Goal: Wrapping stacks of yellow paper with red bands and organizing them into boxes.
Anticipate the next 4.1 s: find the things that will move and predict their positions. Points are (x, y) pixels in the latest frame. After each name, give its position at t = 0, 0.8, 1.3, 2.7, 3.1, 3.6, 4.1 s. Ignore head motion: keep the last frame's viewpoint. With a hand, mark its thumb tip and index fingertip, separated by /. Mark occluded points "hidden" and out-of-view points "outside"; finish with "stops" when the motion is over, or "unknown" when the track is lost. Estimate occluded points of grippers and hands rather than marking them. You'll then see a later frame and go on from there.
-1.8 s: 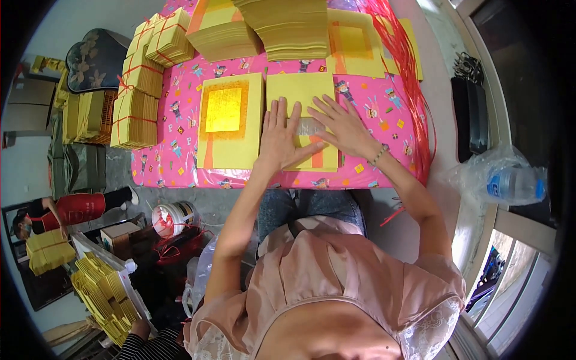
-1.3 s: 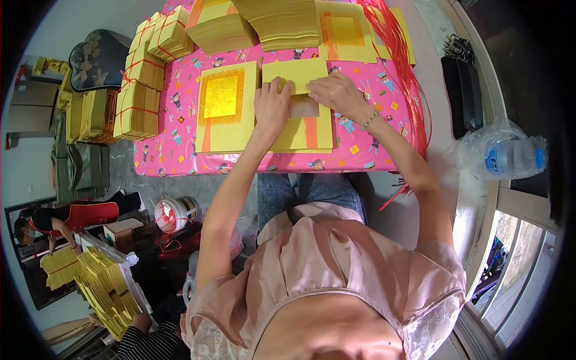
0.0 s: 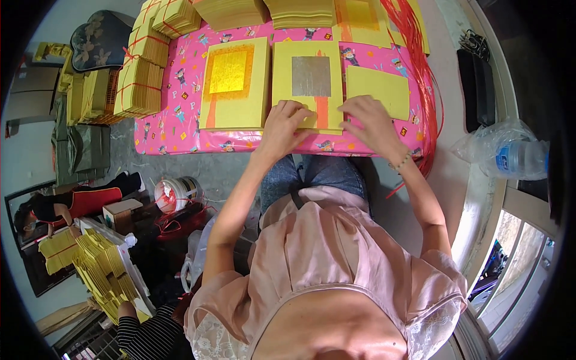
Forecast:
sheaf of yellow silver-foil paper: (308, 83) (307, 84) (307, 83) (308, 62) stops
left hand: (310, 132)/(312, 114) (310, 125)/(310, 118) (312, 120)/(309, 116) (325, 86)/(321, 57) (325, 92)/(316, 64) (326, 97)/(318, 67) (324, 102)/(316, 68)
right hand: (346, 124)/(344, 109) (337, 124)/(337, 120) (337, 124)/(337, 117) (303, 45)/(304, 44) (304, 47)/(304, 42) (306, 47)/(306, 43) (326, 101)/(323, 73)

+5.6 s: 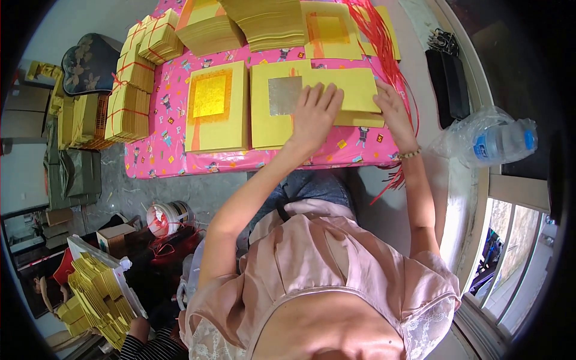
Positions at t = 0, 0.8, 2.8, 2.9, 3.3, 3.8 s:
sheaf of yellow silver-foil paper: (342, 89) (352, 103) stops
sheaf of yellow silver-foil paper: (280, 103) (280, 103) (283, 102) (283, 102) (283, 100) (284, 78)
left hand: (330, 109)/(338, 91) (339, 129)/(345, 116) (289, 140)/(284, 135) (289, 140)/(284, 135) (287, 135)/(284, 127) (301, 115)/(298, 87)
right hand: (374, 95)/(373, 83) (379, 116)/(384, 102) unknown

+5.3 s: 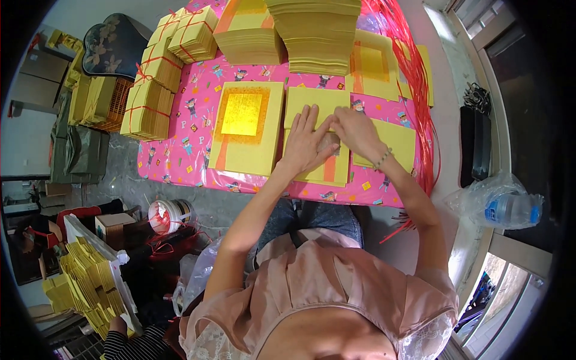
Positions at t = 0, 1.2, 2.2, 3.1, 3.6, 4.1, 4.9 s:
sheaf of yellow silver-foil paper: (318, 106) (324, 109) (392, 141) (387, 150) stops
left hand: (336, 147)/(331, 117) (314, 122)/(295, 95) (362, 139)/(354, 122) (362, 152)/(359, 130) (319, 171)/(320, 158) (316, 181)/(317, 166) (315, 174)/(316, 169)
right hand: (336, 125)/(339, 119) (335, 129)/(338, 127) (405, 144)/(411, 131) (387, 158)/(395, 138) (392, 150)/(398, 133) (338, 183)/(337, 169) (339, 173)/(343, 170)

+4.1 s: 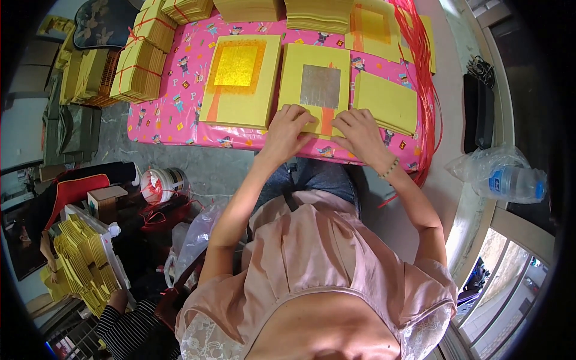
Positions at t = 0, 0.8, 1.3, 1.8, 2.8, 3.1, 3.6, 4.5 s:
sheaf of yellow silver-foil paper: (315, 90) (315, 91) (315, 89) (315, 76) (315, 63) stops
left hand: (312, 136)/(314, 120) (311, 128)/(312, 123) (312, 126)/(312, 122) (318, 108)/(321, 87) (328, 98)/(325, 68) (329, 98)/(325, 69) (332, 101)/(324, 71) (317, 87)/(304, 61)
right hand: (335, 140)/(335, 125) (336, 128)/(341, 126) (336, 128)/(341, 126) (342, 75)/(347, 75) (317, 48)/(319, 48) (316, 49)/(317, 47) (332, 81)/(333, 75) (327, 84)/(331, 74)

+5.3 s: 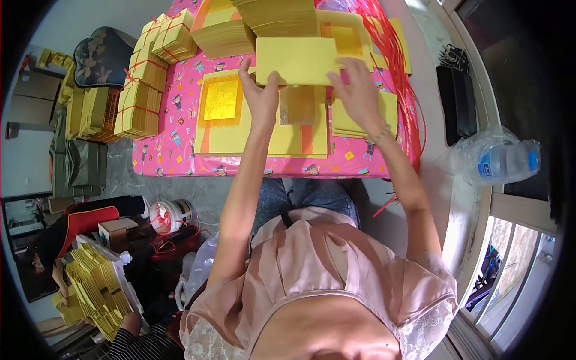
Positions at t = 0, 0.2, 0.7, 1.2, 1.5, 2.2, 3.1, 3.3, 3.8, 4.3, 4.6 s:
sheaf of yellow silver-foil paper: (297, 61) (349, 81) (364, 112) (362, 112) (359, 107) stops
sheaf of yellow silver-foil paper: (297, 119) (297, 119) (297, 119) (297, 119) (297, 119) (284, 113) stops
left hand: (276, 73)/(251, 58) (325, 91)/(308, 68) (346, 119)/(334, 104) (344, 116)/(330, 98) (320, 118)/(312, 103) (294, 155)/(293, 144) (294, 155)/(293, 145) (294, 154)/(293, 144) (294, 154)/(292, 144) (294, 153)/(291, 143) (303, 151)/(300, 131)
right hand: (329, 76)/(339, 64) (378, 95)/(383, 84) (387, 126)/(394, 117) (389, 126)/(395, 114) (392, 114)/(394, 104) (320, 152)/(322, 146) (321, 150)/(324, 145) (320, 150)/(326, 146) (320, 151)/(325, 146) (321, 150)/(325, 144) (319, 147)/(323, 140)

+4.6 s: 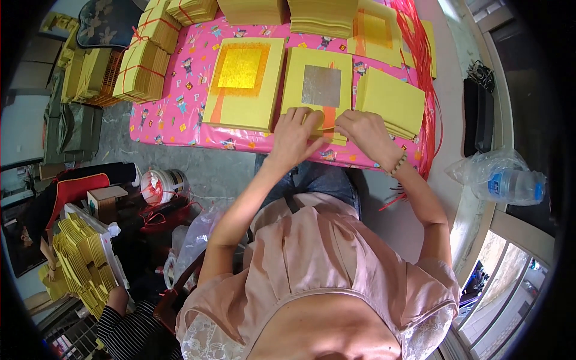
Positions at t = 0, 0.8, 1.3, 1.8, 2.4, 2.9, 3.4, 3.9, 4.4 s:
sheaf of yellow silver-foil paper: (318, 92) (321, 76) (323, 77) (325, 78) (334, 97) (343, 110) (339, 105) (334, 97) (334, 98)
left hand: (319, 134)/(320, 114) (291, 110)/(291, 102) (293, 115)/(277, 99) (297, 113)/(292, 101) (320, 107)/(313, 89) (333, 116)/(324, 107) (328, 104)/(319, 94) (324, 90)/(315, 76) (323, 90)/(321, 75)
right hand: (338, 133)/(343, 126) (350, 20)/(327, 20) (353, 23)/(321, 31) (351, 23)/(323, 32) (328, 64)/(300, 60) (329, 69)/(308, 76) (356, 59)/(330, 62) (343, 98)/(341, 77) (339, 100)/(341, 75)

